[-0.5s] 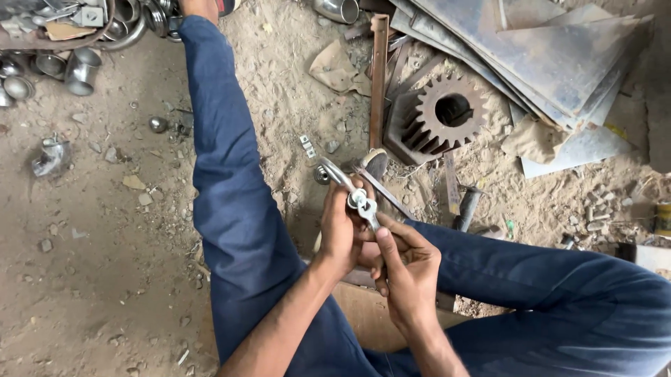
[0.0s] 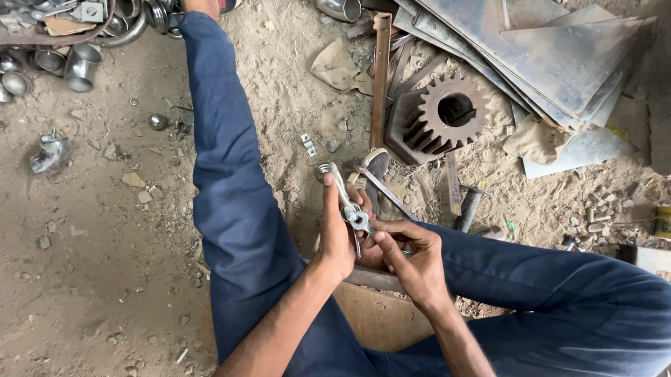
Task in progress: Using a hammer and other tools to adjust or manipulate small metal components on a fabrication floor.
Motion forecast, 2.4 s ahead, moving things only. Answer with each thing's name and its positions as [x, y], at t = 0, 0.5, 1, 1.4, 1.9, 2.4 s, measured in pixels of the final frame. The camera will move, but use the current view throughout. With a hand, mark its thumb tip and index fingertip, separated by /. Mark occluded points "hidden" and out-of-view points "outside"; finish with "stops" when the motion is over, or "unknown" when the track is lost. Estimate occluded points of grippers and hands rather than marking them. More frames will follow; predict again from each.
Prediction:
shiny metal ring handle with bolt: [345, 200] [358, 216] [382, 218] [363, 212] [360, 206] [360, 204]
small steel wrench: [373, 230] [384, 240] [425, 256] [402, 246] [390, 240] [391, 235]
left hand: [327, 179]/[354, 203] [348, 190]/[366, 215] [402, 218]/[394, 233] [353, 176]/[366, 202] [337, 176]/[366, 204] [331, 180]/[361, 204]
right hand: [377, 237]/[371, 225] [392, 235]/[386, 227] [422, 253]/[412, 250] [403, 254]/[398, 231] [388, 243]/[386, 224] [391, 241]/[390, 219]

